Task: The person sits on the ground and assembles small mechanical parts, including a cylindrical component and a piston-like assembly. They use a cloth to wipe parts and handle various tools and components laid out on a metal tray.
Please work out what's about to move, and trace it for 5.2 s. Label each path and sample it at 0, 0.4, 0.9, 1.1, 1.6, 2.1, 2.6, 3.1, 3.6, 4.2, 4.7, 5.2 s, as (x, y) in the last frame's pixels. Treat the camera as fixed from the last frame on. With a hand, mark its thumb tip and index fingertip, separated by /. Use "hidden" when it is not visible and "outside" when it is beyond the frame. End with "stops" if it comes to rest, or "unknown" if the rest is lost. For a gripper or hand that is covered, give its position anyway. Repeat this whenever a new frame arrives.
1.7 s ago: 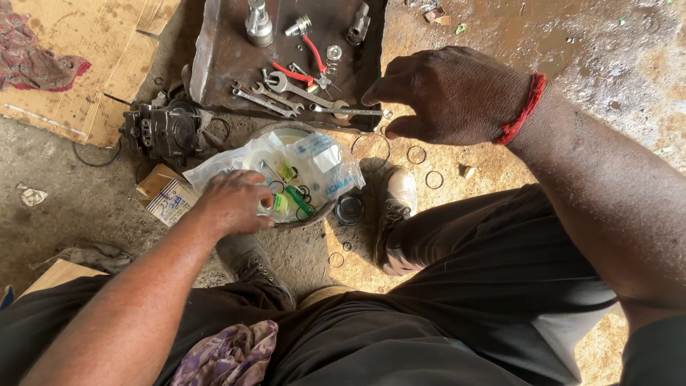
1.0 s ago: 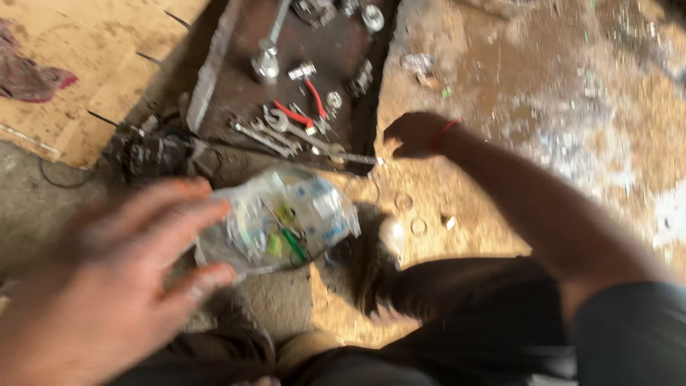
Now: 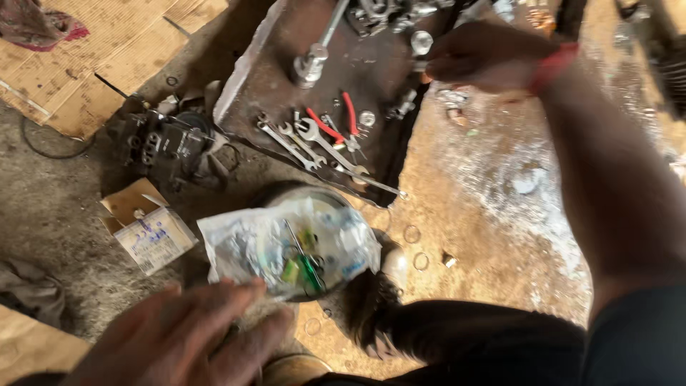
metal piston with spring: hidden hidden (319, 226) (290, 224) (308, 235) (313, 243) (313, 247) (313, 244) (315, 251) (320, 260) stops
left hand: (266, 379)/(272, 307) (312, 369)/(300, 282) (342, 259)/(322, 220) (316, 256)/(305, 231) (332, 266)/(327, 236) (331, 277)/(322, 251) (332, 277)/(322, 253) (331, 277)/(322, 251) (333, 284)/(324, 253) (336, 293)/(326, 259) stops
right hand: (437, 81)/(439, 76) (428, 191)/(431, 193) (347, 223)/(343, 216) (340, 213)/(340, 210) (334, 252)/(331, 250) (334, 248)/(332, 245) (333, 245)/(329, 240) (328, 246)/(329, 245) (321, 249)/(324, 237) (326, 213)/(325, 199) (318, 191)/(329, 182) (337, 240)/(332, 234)

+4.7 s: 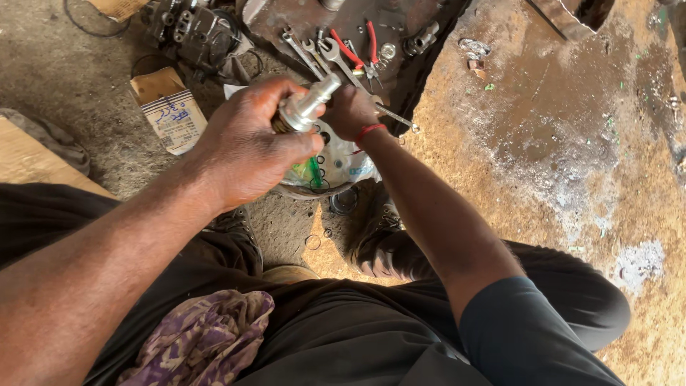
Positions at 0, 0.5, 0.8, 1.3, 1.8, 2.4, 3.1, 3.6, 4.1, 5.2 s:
metal piston with spring: (303, 107) (304, 108) (303, 110) (302, 111) (302, 110) (303, 105) (299, 105) (303, 107) (289, 97) (294, 105)
green-handled screwdriver: (315, 172) (315, 172) (316, 164) (346, 130) (328, 120) stops
small yellow-green packet: (317, 154) (317, 154) (317, 154) (317, 154) (317, 154) (349, 141) (340, 163) (336, 173) stops
left hand: (318, 143)/(312, 117) (318, 143)/(313, 117) (316, 145)/(310, 121) (315, 146)/(311, 116) (318, 146)/(312, 116) (315, 143)/(311, 106) (314, 143)/(306, 104) (316, 146)/(311, 112) (310, 136)/(304, 95) (313, 145)/(309, 113)
right hand: (318, 110)/(330, 105) (331, 155)/(327, 149) (312, 171)/(321, 152) (352, 129)/(344, 124) (336, 128)/(336, 117) (354, 141)/(350, 122) (308, 165)/(294, 158) (317, 125)/(314, 108) (319, 126)/(320, 113) (340, 155)/(343, 154)

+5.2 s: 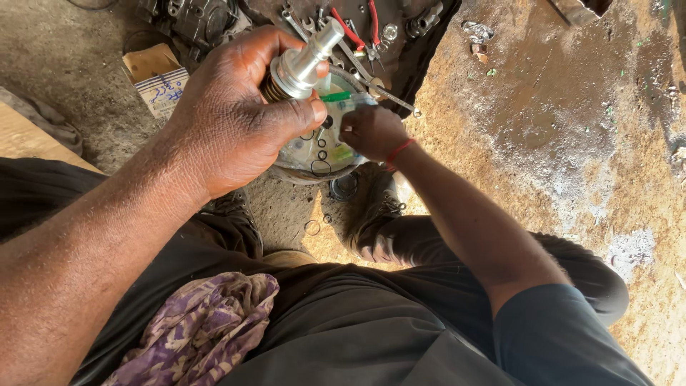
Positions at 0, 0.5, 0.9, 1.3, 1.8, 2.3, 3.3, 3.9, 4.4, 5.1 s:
metal piston with spring: (301, 64) (302, 63) (297, 61) (294, 64) (286, 55) (286, 54) (292, 61) (300, 76) (301, 85) (300, 97)
left hand: (321, 109)/(316, 74) (321, 109)/(312, 71) (316, 102)/(307, 71) (316, 103)/(302, 70) (315, 89)/(301, 69) (316, 87)/(300, 66) (319, 94)/(303, 72) (315, 106)/(307, 76) (313, 112)/(300, 86) (312, 67)/(305, 80)
right hand: (341, 134)/(345, 133) (334, 121)/(342, 114) (335, 150)/(336, 138) (338, 145)/(343, 138) (343, 129)/(345, 124) (322, 153)/(321, 150) (322, 124)/(327, 124) (338, 82)/(335, 80) (342, 74)/(349, 66) (321, 92)/(344, 84)

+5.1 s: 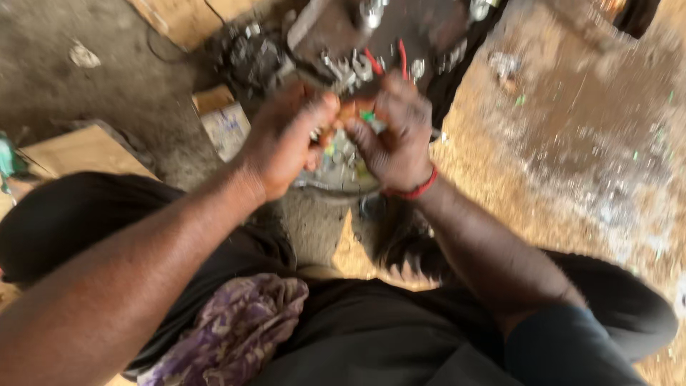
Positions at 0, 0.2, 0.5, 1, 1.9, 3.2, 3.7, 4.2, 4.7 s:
metal piston with spring: (322, 127) (337, 111) (336, 143) (310, 94) (313, 85) (307, 98) (313, 97) (323, 112) (337, 134)
left hand: (330, 103)/(327, 114) (321, 104)/(328, 114) (326, 116)/(343, 126) (314, 87)/(317, 88) (332, 109)/(332, 96) (323, 120)/(329, 92) (328, 122)/(334, 96) (335, 132)/(333, 122) (339, 157)/(338, 136)
right hand: (337, 122)/(354, 115) (345, 124)/(359, 106) (352, 146)/(352, 113) (389, 91)/(392, 87) (377, 161)/(378, 144) (362, 164)/(367, 160) (355, 173)/(362, 172) (356, 172)/(361, 170) (359, 124)/(358, 113)

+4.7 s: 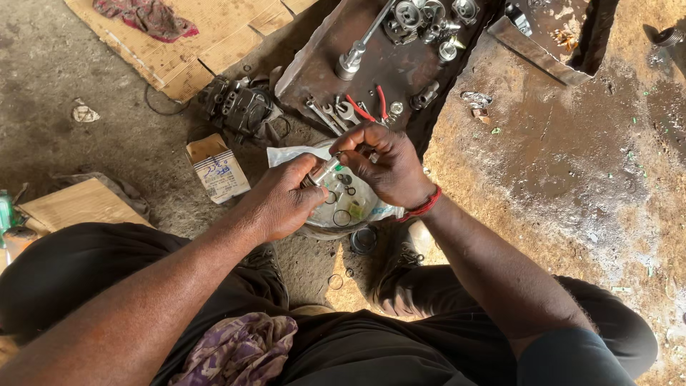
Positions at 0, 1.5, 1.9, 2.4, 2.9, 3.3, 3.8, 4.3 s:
metal piston with spring: (323, 172) (308, 188) (307, 193) (310, 206) (307, 206) (326, 191) (310, 184) (305, 179)
small black rubber O-ring: (340, 157) (325, 170) hidden hidden hidden hidden (338, 176) (335, 173)
left hand: (325, 192)/(324, 173) (317, 157)/(333, 172) (316, 156)/(335, 178) (322, 161)/(346, 191) (317, 172)/(338, 196) (328, 183)/(327, 191) (315, 198)/(303, 164) (310, 194)/(305, 162)
right hand: (342, 162)/(340, 152) (322, 178)/(335, 154) (322, 178)/(329, 174) (336, 190)/(344, 177) (340, 191)/(337, 176) (340, 177)/(338, 161) (337, 195)/(336, 169) (337, 182)/(334, 163)

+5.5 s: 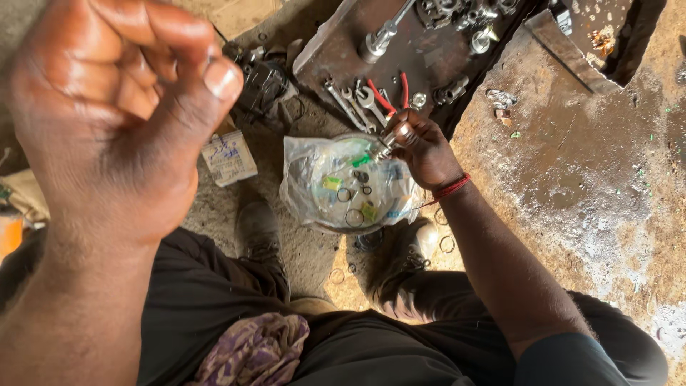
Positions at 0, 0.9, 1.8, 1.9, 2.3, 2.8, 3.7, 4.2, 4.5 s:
metal piston with spring: (388, 145) (322, 207) (321, 207) (321, 207) (321, 207) (321, 207) (321, 207) (321, 207) hidden
brass washer: hidden (434, 64) hidden hidden hidden (370, 103) (354, 143) (362, 147) hidden
left hand: (214, 72)/(188, 57) (284, 77)/(264, 47) (322, 115)/(312, 52) (322, 118)/(311, 51) (337, 114)/(325, 36) (369, 151)/(358, 90) (356, 149)/(344, 148) (359, 152)/(346, 151) (352, 146)/(337, 157)
right hand: (399, 126)/(390, 131) (312, 209)/(331, 200) (389, 112)/(383, 110) (390, 110)/(389, 105) (384, 112)/(375, 109) (384, 124)/(389, 108) (358, 161)/(355, 161) (373, 139)/(368, 138) (368, 142)/(362, 139)

